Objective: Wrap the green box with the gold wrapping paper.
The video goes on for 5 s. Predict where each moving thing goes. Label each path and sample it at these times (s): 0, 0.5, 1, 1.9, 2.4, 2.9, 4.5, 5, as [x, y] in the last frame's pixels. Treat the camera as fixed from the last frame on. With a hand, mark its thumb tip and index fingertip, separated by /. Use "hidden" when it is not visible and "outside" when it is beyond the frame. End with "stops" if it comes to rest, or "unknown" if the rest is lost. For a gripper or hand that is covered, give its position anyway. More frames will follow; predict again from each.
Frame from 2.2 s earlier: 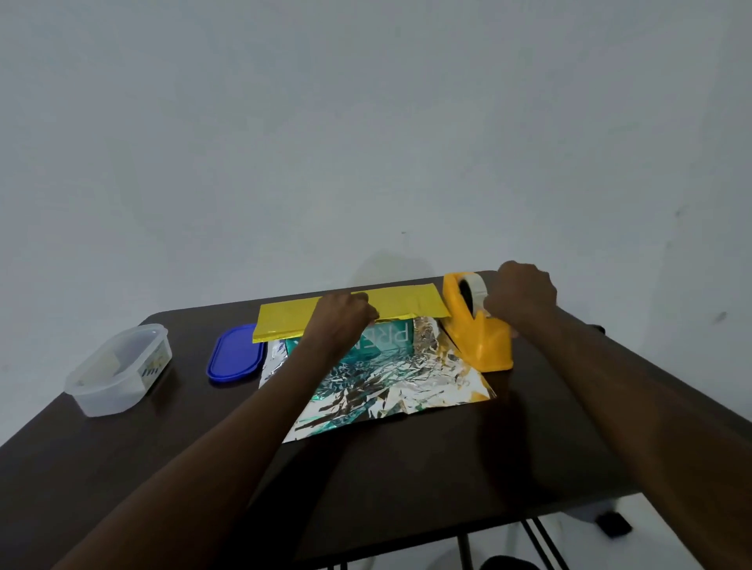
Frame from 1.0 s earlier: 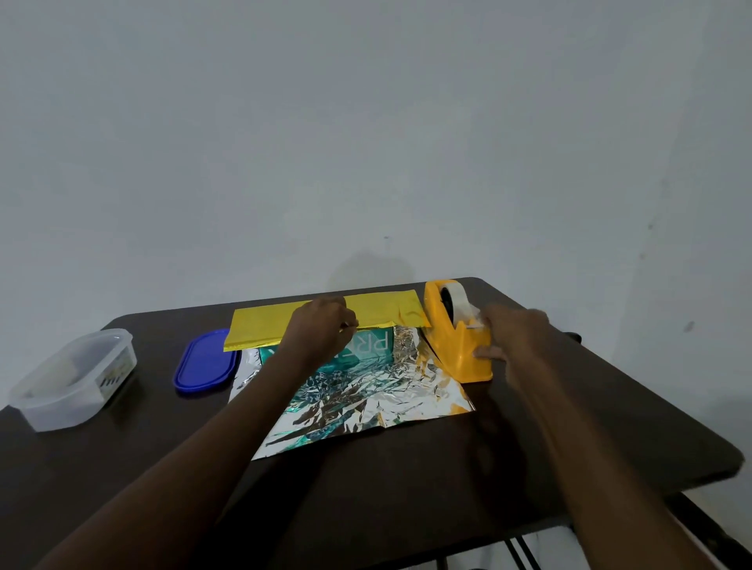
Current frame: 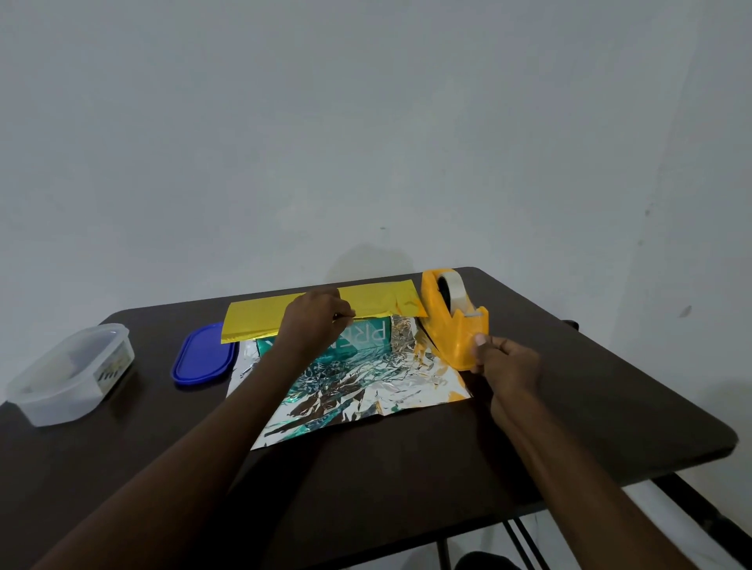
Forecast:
piece of clear tape: [477, 327] [474, 336] [399, 311] [362, 318] hidden hidden hidden hidden
left hand: [351, 314]/[354, 313] [349, 315]/[353, 314] [354, 318]/[357, 312] [350, 319]/[351, 310] [362, 317]/[351, 319] [345, 317]/[350, 312] [350, 300]/[351, 296] [464, 346]/[451, 264]
right hand: [476, 333]/[477, 339] [473, 338]/[473, 343] [399, 311]/[407, 316] [360, 321]/[376, 309] [394, 318]/[399, 301] [378, 315]/[374, 313] [461, 284]/[462, 285] [471, 307]/[478, 312]

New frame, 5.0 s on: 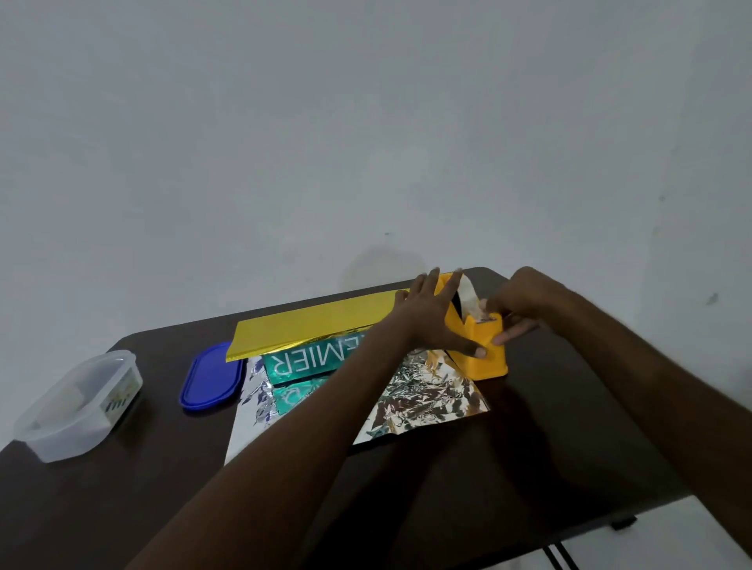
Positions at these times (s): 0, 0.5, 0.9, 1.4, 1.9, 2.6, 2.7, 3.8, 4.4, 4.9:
piece of clear tape: hidden hidden [492, 327] [494, 331] [493, 346] [387, 305] [358, 302] [287, 349] [279, 354] hidden
left hand: [480, 354]/[460, 268] [480, 354]/[455, 266] [479, 356]/[455, 267] [477, 355]/[451, 272] [475, 354]/[450, 274] [319, 328]/[324, 328] [311, 333]/[318, 333] [270, 354]/[275, 350] stops
right hand: [484, 313]/[492, 317] [485, 307]/[491, 310] [494, 327]/[496, 339] [493, 331]/[492, 341] [489, 343]/[489, 353] [390, 305]/[394, 315] [367, 302]/[371, 309] [287, 348]/[296, 343] [289, 350]/[302, 342] [295, 352]/[328, 328]

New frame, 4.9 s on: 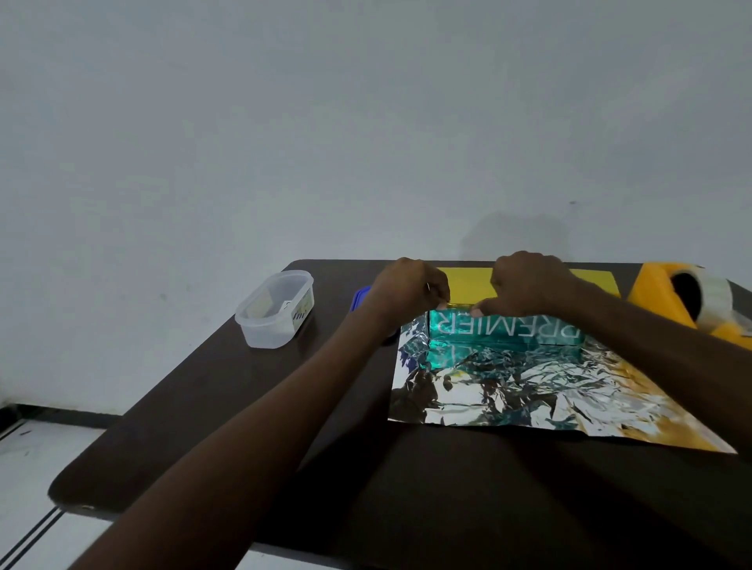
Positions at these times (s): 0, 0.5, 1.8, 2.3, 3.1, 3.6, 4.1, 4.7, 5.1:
green box: [505, 324] [505, 324] [505, 324] [506, 319] [485, 321] hidden hidden hidden hidden
gold wrapping paper: [517, 354] [517, 352] [514, 358] [505, 347] [499, 327] [514, 327] [526, 335] [523, 347] [522, 347]
left hand: [438, 305]/[444, 302] [466, 303]/[444, 300] [450, 308]/[449, 303] [505, 259]/[495, 260] [472, 264]/[440, 270] [451, 251]/[431, 267] [474, 280]/[456, 295] [460, 279]/[448, 287] [456, 298]/[454, 289]
right hand: [466, 311]/[511, 294] [481, 313]/[490, 299] [484, 318]/[489, 308] [516, 327]/[513, 329] [514, 273]/[511, 296] [508, 288]/[508, 294] [497, 287]/[513, 307] [498, 296]/[515, 313] [498, 294]/[514, 315]

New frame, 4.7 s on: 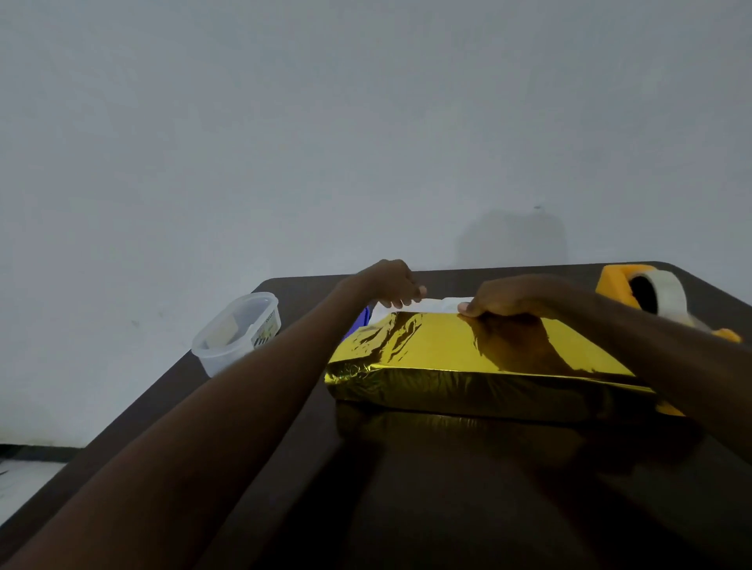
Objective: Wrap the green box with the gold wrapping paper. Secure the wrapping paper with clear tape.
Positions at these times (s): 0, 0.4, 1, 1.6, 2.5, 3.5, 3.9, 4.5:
gold wrapping paper: [488, 358] [490, 357] [468, 343] [487, 353] [477, 355] [481, 345] [480, 345] [478, 350]
left hand: [424, 291]/[414, 300] [424, 309]/[424, 300] [425, 280]/[420, 267] [424, 308]/[432, 304] [431, 358]/[440, 320] [485, 327]/[475, 302] [488, 352]/[472, 305] [493, 358]/[475, 307]
right hand: [460, 308]/[477, 325] [460, 305]/[476, 327] [456, 309]/[469, 324] [500, 290]/[498, 288] [503, 362]/[513, 338] [503, 350]/[488, 318] [506, 349]/[491, 311] [601, 296]/[613, 300]

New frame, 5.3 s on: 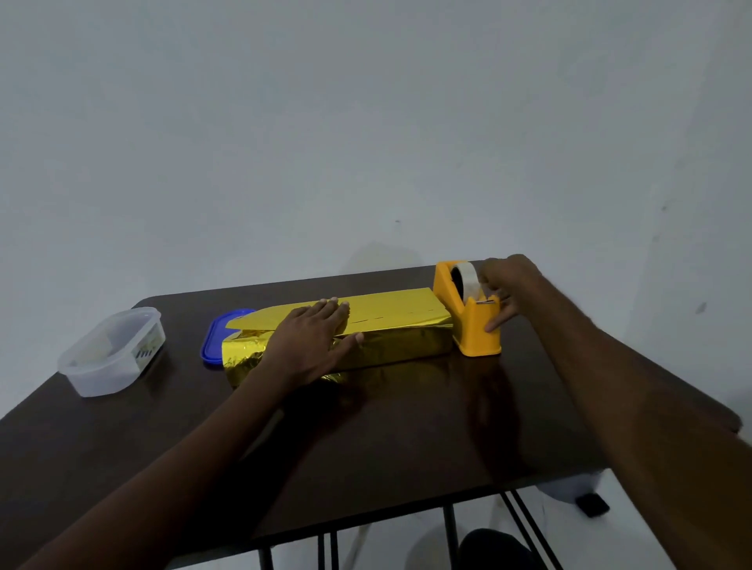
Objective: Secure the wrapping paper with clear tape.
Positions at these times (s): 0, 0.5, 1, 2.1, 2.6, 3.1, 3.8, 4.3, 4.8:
piece of clear tape: hidden hidden [490, 308] [417, 284] [359, 308] [364, 320] hidden hidden hidden
left hand: [360, 333]/[347, 299] [361, 333]/[347, 298] [361, 332]/[348, 298] [365, 333]/[348, 298] [359, 332]/[344, 298] [358, 332]/[344, 299] [357, 333]/[343, 299] [358, 331]/[341, 291] [430, 312]/[410, 276]
right hand: [480, 275]/[480, 278] [490, 297]/[495, 316] [490, 307]/[491, 315] [417, 285]/[423, 294] [358, 301]/[364, 309] [361, 314]/[377, 313] [375, 317]/[365, 303] [419, 276]/[425, 287] [487, 296]/[488, 293]

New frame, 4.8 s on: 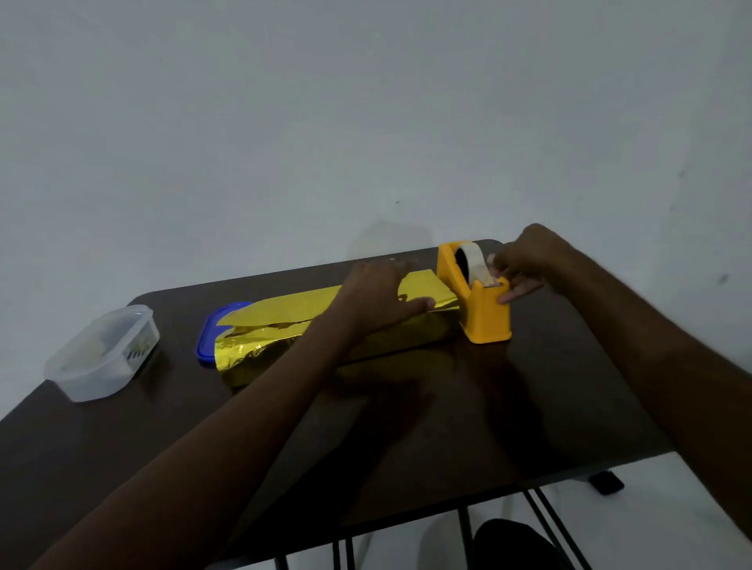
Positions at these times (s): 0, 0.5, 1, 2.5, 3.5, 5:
piece of clear tape: hidden hidden [499, 288] [424, 272] [382, 305] hidden
left hand: [436, 299]/[414, 261] [490, 316]/[469, 237] [479, 327]/[465, 238] [376, 323]/[348, 270] [371, 339]/[348, 285] [441, 312]/[415, 252]
right hand: [497, 279]/[498, 276] [490, 276]/[494, 281] [501, 292]/[503, 290] [422, 270]/[429, 282] [375, 303]/[402, 290] [493, 275]/[509, 287]

